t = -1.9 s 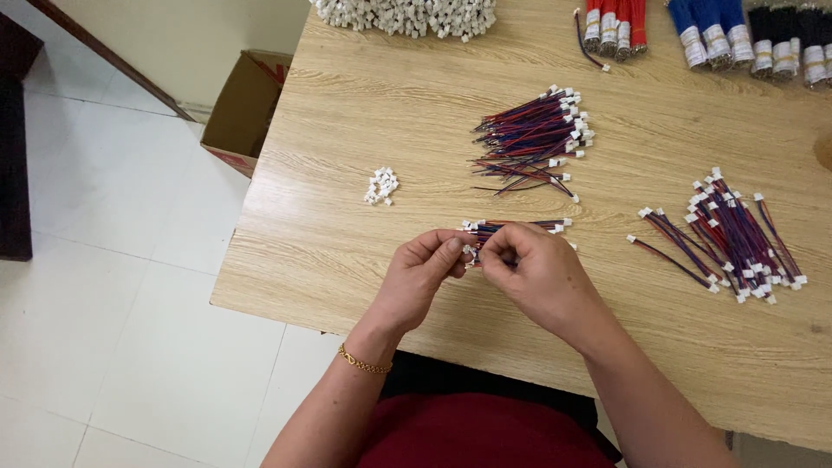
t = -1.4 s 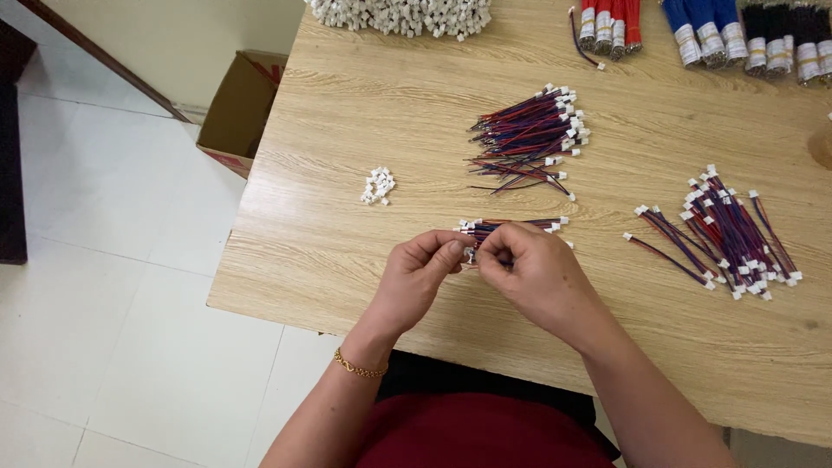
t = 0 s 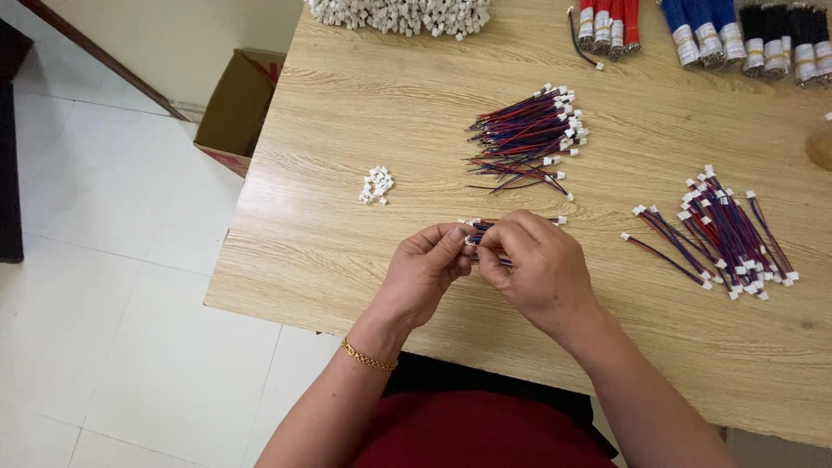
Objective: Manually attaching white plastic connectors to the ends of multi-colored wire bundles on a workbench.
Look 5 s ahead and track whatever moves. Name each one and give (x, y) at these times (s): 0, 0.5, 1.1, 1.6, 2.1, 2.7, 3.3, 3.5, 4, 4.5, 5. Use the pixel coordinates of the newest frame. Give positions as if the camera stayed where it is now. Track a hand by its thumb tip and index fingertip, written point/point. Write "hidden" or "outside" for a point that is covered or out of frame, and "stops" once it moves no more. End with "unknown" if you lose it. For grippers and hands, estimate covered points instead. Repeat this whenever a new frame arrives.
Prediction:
red, blue and black wire bundle: (501, 259) (501, 259) (510, 254) (512, 255) (517, 268) stops
red, blue and black wire bundle: (541, 175) (541, 175) (541, 175) (541, 175) (545, 177) (554, 189) (517, 229) (513, 226) (514, 230) (538, 227) (510, 232)
left hand: (462, 230)/(473, 232) (468, 232)/(479, 232) (472, 227)/(483, 227) (474, 229)/(482, 227) (469, 234)/(474, 230) (485, 236)/(488, 204) (521, 234)/(523, 225) (509, 232)/(511, 227) (521, 232)/(525, 226) (481, 229)/(489, 234) (491, 234)/(493, 240)
right hand: (486, 243)/(491, 249) (487, 239)/(491, 248) (487, 234)/(491, 240) (488, 241)/(492, 243) (543, 222)/(548, 213) (568, 208)/(574, 197) (535, 231)/(536, 228) (540, 231)/(541, 224) (528, 236)/(529, 229) (578, 231)/(581, 220) (538, 235)/(536, 219)

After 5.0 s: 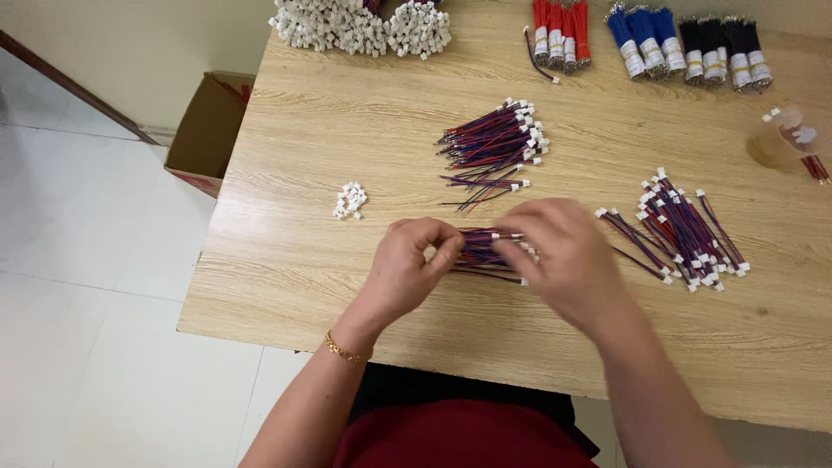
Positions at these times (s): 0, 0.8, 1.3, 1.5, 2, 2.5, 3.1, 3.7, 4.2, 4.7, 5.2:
red, blue and black wire bundle: (476, 238) (490, 240) (488, 233) (486, 242) (486, 250) (480, 252) (476, 252) (479, 258) stops
small white plastic connector: hidden hidden hidden hidden hidden hidden (352, 217) (404, 230) (444, 254) stops
left hand: (460, 241)/(463, 247) (454, 241)/(459, 239) (453, 242)/(455, 243) (451, 242)/(453, 242) (442, 239)/(451, 245) (449, 246)/(451, 246) (364, 219)/(350, 216) (403, 232)/(405, 220) (437, 242)/(449, 242) (437, 244)/(447, 241) (442, 247)/(451, 245)
right hand: (503, 240)/(501, 225) (479, 250)/(480, 249) (478, 242)/(474, 234) (470, 245)/(464, 237) (465, 248)/(467, 248) (460, 254)/(464, 253) (455, 254)/(457, 253) (456, 258)/(459, 261) stops

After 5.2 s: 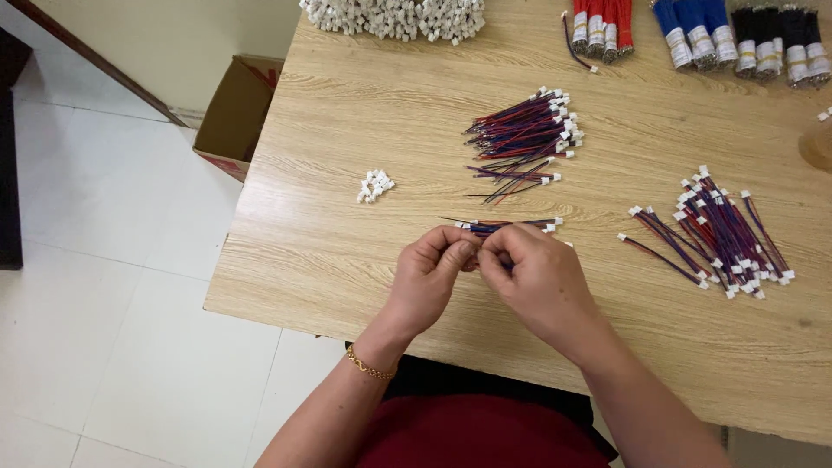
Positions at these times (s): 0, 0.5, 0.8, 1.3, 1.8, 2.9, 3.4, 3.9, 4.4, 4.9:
red, blue and black wire bundle: (503, 257) (500, 261) (501, 265) (505, 264) (503, 265) (498, 289) stops
red, blue and black wire bundle: (499, 222) (499, 222) (499, 222) (499, 222) (499, 222) (497, 226) (509, 245) (505, 239) (496, 246) (511, 252)
small white plastic connector: (474, 251) (468, 243) (470, 244) (473, 245) (476, 246) (460, 273) stops
left hand: (468, 241)/(476, 240) (461, 233)/(470, 233) (462, 233)/(472, 233) (467, 233)/(477, 233) (470, 237)/(479, 237) (445, 248)/(448, 240) (505, 241)/(511, 233) (465, 247)/(467, 247) (476, 252)/(478, 254) (483, 255)/(482, 248)
right hand: (484, 254)/(486, 257) (478, 259)/(472, 249) (481, 256)/(484, 256) (491, 250)/(496, 255) (496, 247)/(497, 256) (515, 240)/(520, 228) (520, 254)/(523, 245) (549, 243)/(547, 236) (500, 252)/(496, 242) (493, 260)/(495, 258)

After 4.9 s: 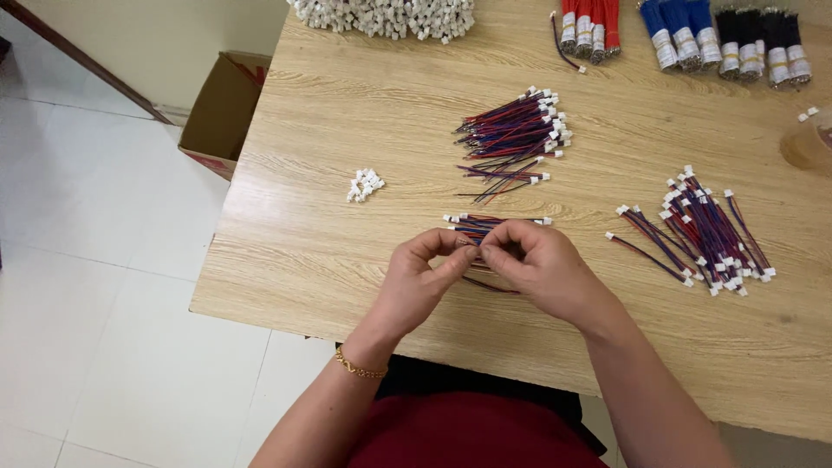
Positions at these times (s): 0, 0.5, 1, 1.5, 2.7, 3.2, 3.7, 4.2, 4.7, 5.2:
left hand: (473, 252)/(473, 245) (472, 246)/(471, 242) (468, 239)/(473, 241) (469, 239)/(469, 237) (379, 188)/(377, 175) (396, 189)/(397, 184) (450, 239)/(460, 229) (455, 244)/(466, 235) stops
right hand: (484, 257)/(485, 255) (483, 249)/(483, 246) (478, 248)/(478, 249) (481, 249)/(482, 245) (469, 247)/(468, 244) (473, 246)/(475, 245) (480, 259)/(483, 261) (482, 263)/(484, 264) (482, 259)/(486, 262) (485, 257)/(490, 259)

